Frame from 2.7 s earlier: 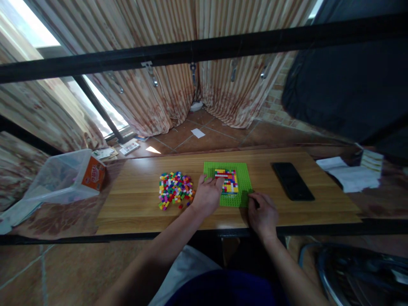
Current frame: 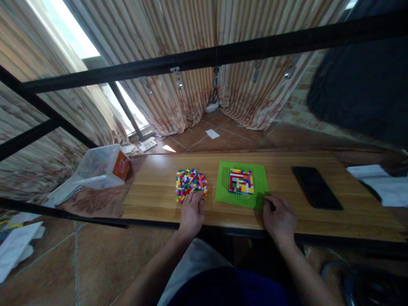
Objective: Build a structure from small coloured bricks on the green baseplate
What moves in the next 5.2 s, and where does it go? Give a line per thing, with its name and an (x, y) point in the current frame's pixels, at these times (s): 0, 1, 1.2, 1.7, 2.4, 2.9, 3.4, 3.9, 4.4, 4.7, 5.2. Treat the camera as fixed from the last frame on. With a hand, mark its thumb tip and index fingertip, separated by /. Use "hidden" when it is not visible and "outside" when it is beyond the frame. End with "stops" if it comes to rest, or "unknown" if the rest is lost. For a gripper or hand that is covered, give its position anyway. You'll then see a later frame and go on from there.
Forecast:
left hand: (201, 201)/(206, 195) (226, 193)/(228, 192) (230, 191)/(232, 188) (233, 189)/(234, 189) (231, 190)/(233, 189) (235, 192)/(236, 193) (238, 188)/(239, 190) (230, 190)/(232, 175) (233, 185)/(232, 169) (236, 186)/(233, 169) (236, 188)/(235, 180)

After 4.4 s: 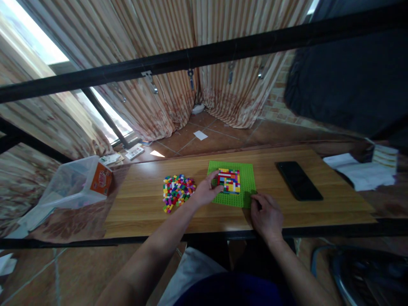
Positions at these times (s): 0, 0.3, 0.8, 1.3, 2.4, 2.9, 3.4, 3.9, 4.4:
small red brick: hidden hidden hidden hidden hidden hidden (192, 209) (195, 217) (191, 215)
small magenta brick: hidden hidden hidden hidden hidden (190, 191) (189, 207) (193, 214) (193, 220)
small yellow brick: hidden hidden hidden hidden hidden (186, 197) (185, 210) hidden hidden
left hand: (222, 188)/(220, 172) (224, 189)/(220, 171) (225, 190)/(223, 183) (218, 217)/(219, 203) (149, 185)/(151, 182) (153, 192)/(157, 187) (185, 213)/(190, 209) (192, 220)/(198, 220) (190, 218)/(194, 220)
right hand: (255, 200)/(251, 198) (254, 200)/(251, 198) (255, 197)/(253, 195) (217, 176)/(223, 169) (180, 194)/(182, 191) (187, 197)/(188, 187) (192, 215)/(194, 205) (198, 220)/(197, 215) (214, 203)/(215, 199)

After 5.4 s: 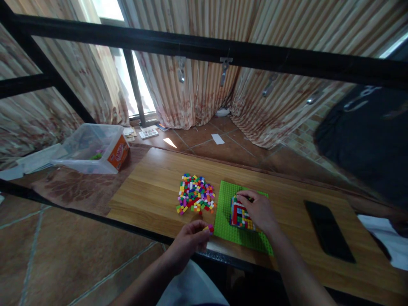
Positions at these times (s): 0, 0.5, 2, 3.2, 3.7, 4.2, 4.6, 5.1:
small magenta brick: (211, 228) (211, 228) (236, 230) (213, 226) (213, 224) (214, 224) (214, 226) (240, 211)
small yellow brick: hidden hidden (230, 232) (210, 225) stops
left hand: (213, 229)/(210, 233) (213, 229)/(210, 233) (239, 236)/(235, 238) (213, 228)/(211, 232) stops
right hand: (239, 195)/(236, 197) (238, 195)/(234, 197) (250, 246)/(245, 237) (241, 196)/(236, 198) (241, 196)/(236, 198) (223, 226)/(218, 220) (216, 225)/(211, 225) (244, 215)/(237, 211)

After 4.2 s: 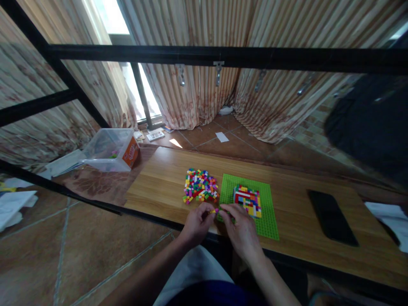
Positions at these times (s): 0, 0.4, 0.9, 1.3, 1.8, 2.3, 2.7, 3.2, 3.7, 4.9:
small magenta brick: (217, 210) (217, 212) (240, 197) hidden hidden hidden hidden hidden hidden hidden
right hand: (224, 210)/(220, 206) (219, 211)/(214, 211) (243, 200)/(237, 198) (249, 187)/(245, 189) (245, 185)/(240, 188) (243, 186)/(239, 189) (243, 186)/(239, 188) (219, 211)/(213, 203) (211, 211)/(208, 209) (255, 187)/(249, 187)

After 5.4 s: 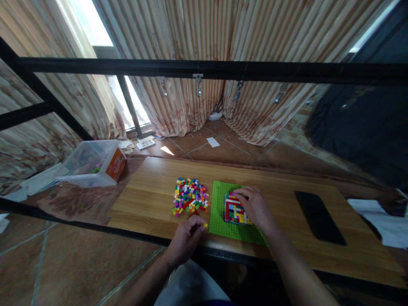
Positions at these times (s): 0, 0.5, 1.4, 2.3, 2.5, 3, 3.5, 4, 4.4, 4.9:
small yellow brick: (205, 225) (206, 225) (203, 224) (204, 223) (204, 224) (204, 225) (204, 222) (203, 224) (232, 209) (242, 195)
left hand: (206, 227)/(206, 231) (206, 227)/(206, 231) (204, 228)/(206, 220) (203, 226)/(206, 223) (203, 226)/(206, 223) (204, 226)/(207, 225) (204, 225)/(206, 220) stops
right hand: (236, 193)/(232, 195) (235, 194)/(232, 196) (207, 222)/(201, 224) (244, 195)/(240, 197) (242, 194)/(238, 198) (240, 194)/(237, 201) (241, 195)/(237, 193) (206, 225)/(201, 224) (236, 211)/(230, 210) (246, 195)/(241, 197)

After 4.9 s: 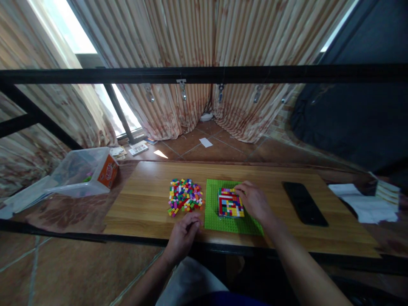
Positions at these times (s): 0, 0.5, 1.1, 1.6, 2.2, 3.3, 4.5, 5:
small lime green brick: hidden hidden hidden hidden hidden (202, 241) (254, 196) (239, 189)
small white brick: hidden hidden hidden hidden hidden (199, 241) (185, 210) (184, 210)
left hand: (199, 223)/(202, 218) (199, 223)/(203, 222) (199, 224)/(201, 217) (172, 223)/(171, 210) (174, 220)/(175, 206) (200, 243)/(198, 247) (186, 213)/(186, 215) (186, 213)/(185, 213)
right hand: (237, 189)/(233, 193) (235, 189)/(233, 195) (235, 190)/(233, 194) (214, 213)/(208, 214) (187, 213)/(184, 213) (203, 243)/(200, 241) (253, 199)/(251, 197) (241, 191)/(237, 190)

